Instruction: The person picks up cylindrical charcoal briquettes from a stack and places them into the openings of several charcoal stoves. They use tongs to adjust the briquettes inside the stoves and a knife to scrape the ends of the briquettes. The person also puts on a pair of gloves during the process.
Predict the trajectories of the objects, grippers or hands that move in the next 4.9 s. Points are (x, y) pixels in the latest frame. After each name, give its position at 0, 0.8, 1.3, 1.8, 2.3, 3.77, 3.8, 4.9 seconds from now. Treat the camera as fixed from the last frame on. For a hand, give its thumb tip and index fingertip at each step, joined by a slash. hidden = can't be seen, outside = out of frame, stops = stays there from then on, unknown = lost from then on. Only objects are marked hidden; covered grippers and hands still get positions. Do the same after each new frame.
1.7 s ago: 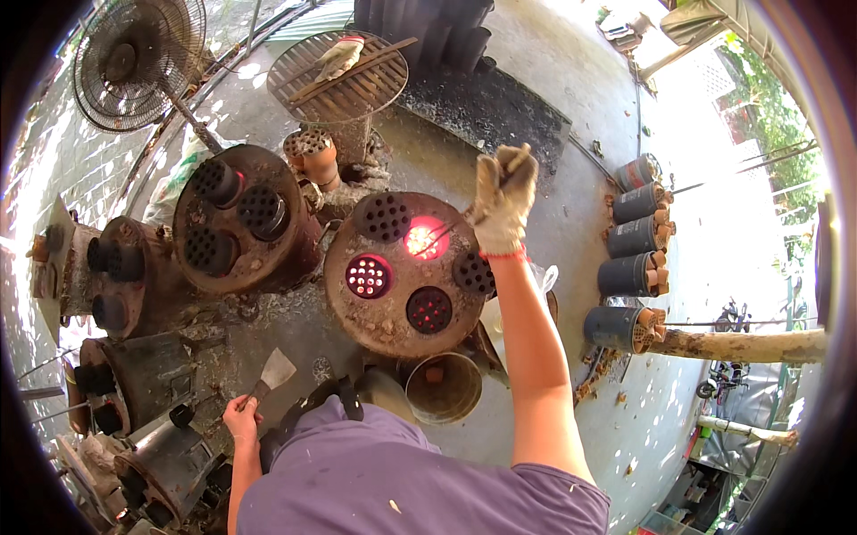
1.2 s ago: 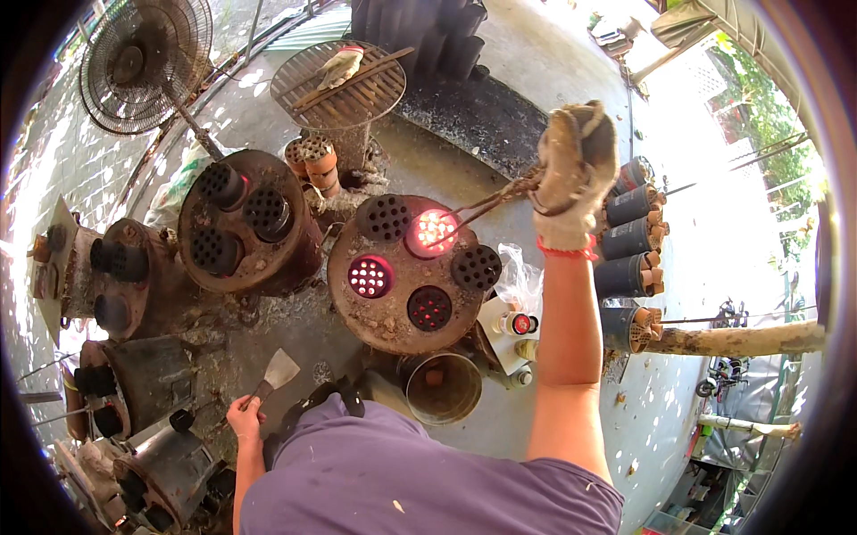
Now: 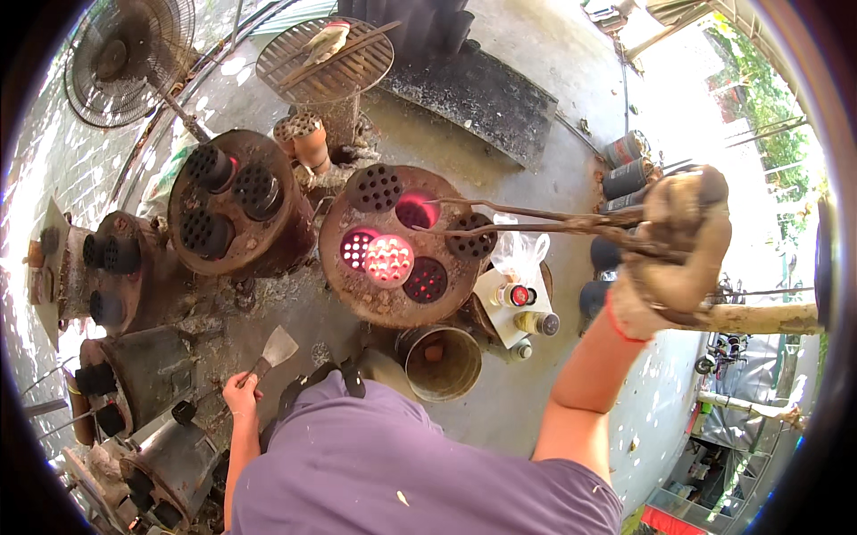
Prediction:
long metal tongs: (569, 222) (463, 172) (452, 181) (618, 245) (538, 449) (464, 248) (484, 242) (446, 183)
glowing red-hot briquette: (388, 259) (388, 259) (388, 259) (388, 259) (388, 259) (386, 265) (388, 260) (416, 212)
spent tan briquette: hidden (424, 190) (423, 199) (446, 250) (438, 441) hidden hidden hidden
left hand: (252, 376)/(248, 374) (254, 383)/(249, 381) (254, 384)/(249, 383) (250, 371)/(246, 369) (237, 367)/(236, 364) (237, 379)/(235, 377) stops
right hand: (721, 212)/(702, 161) (474, 139)/(494, 121) (475, 131)/(473, 141) (753, 230)/(762, 226) (623, 442)/(634, 432) (586, 118)/(566, 106) (620, 120)/(592, 105) (476, 119)/(473, 130)

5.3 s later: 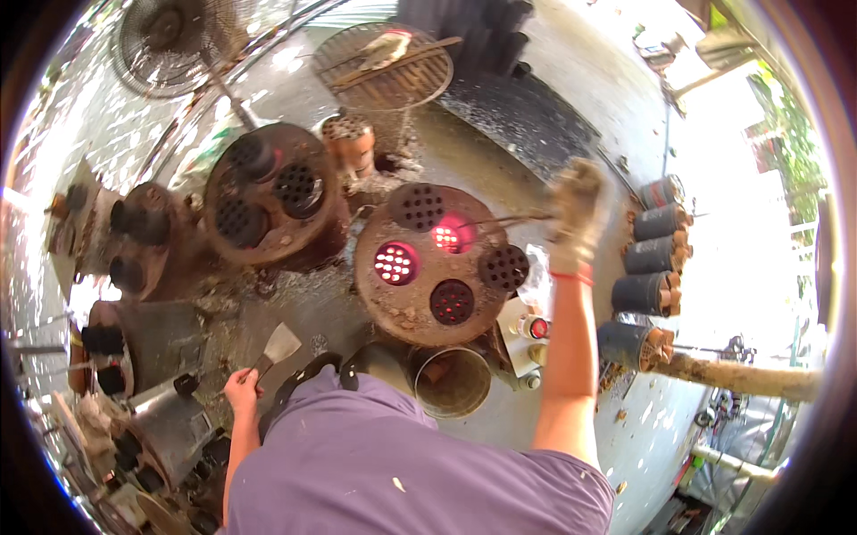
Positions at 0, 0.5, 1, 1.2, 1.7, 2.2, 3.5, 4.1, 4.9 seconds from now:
long metal tongs: (520, 219) (452, 250) (273, 181) (224, 159) (399, 308) (468, 329) (308, 178) (235, 158) (542, 200)
wide-bladed scraper knife: (274, 352) (256, 332) (219, 343) (218, 342) (221, 345) (237, 338) (243, 344) (230, 350) (246, 339)
black honeycomb briquette: (297, 189) (297, 189) (297, 189) (298, 188) (343, 230) (413, 262) (399, 261) stops
pale orange ashen briquette: hidden hidden hidden hidden (301, 198) (301, 198) (301, 198) (296, 196) (359, 169)
left hand: (254, 371)/(250, 370) (238, 346)/(237, 345) (203, 357)/(203, 356) (202, 356)/(202, 356) (203, 357)/(203, 357) (215, 347)/(215, 346) (224, 360)/(224, 359) (214, 368)/(214, 369) (224, 352)/(222, 351)
right hand: (570, 177)/(571, 166) (717, 378)/(719, 276) (345, 76)/(373, 65) (243, 3)/(256, 8) unknown

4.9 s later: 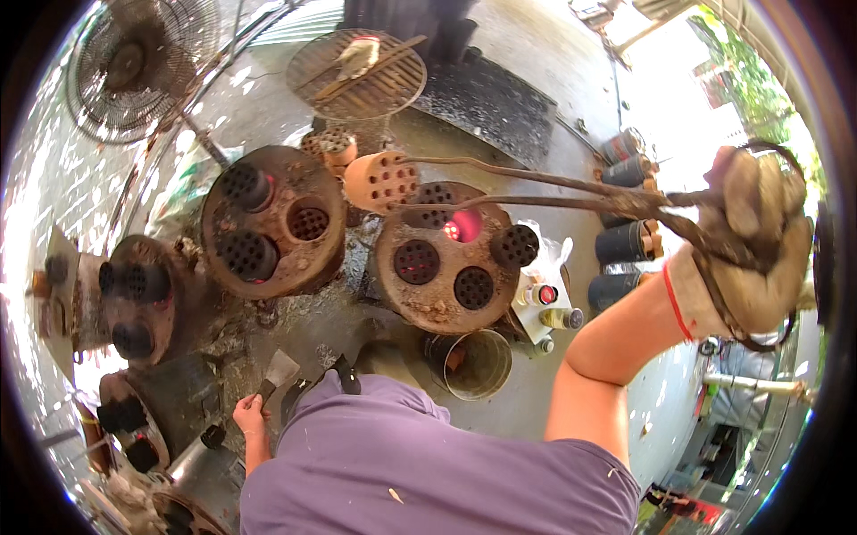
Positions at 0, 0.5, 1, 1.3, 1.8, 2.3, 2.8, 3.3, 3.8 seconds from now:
long metal tongs: (603, 197) (637, 218) (588, 184) (536, 182) (542, 171) (541, 200) (549, 192) (513, 182) (287, 197)
wide-bladed scraper knife: (274, 376) (290, 340) (296, 344) (291, 360) (294, 374) (280, 374) (300, 370) (297, 361) (269, 388)
pale orange ashen briquette: (382, 182) (492, 202) (474, 217) (460, 223) (462, 219) (457, 221) (458, 223) (458, 223) hidden
left hand: (257, 396)/(254, 395) (267, 361)/(262, 361) (273, 367)/(268, 366) (270, 383)/(265, 383) (276, 392)/(269, 392) (276, 393)/(269, 392) (281, 384)/(275, 383) (283, 382)/(280, 383) (257, 409)/(257, 409)
right hand: (785, 210)/(767, 190) (695, 209)/(718, 197) (614, 154)/(619, 157) (540, 156)/(552, 154) (557, 180)/(574, 168) (568, 205)/(582, 199) (614, 194)/(614, 177) (689, 204)/(660, 158) (331, 162)/(355, 116)

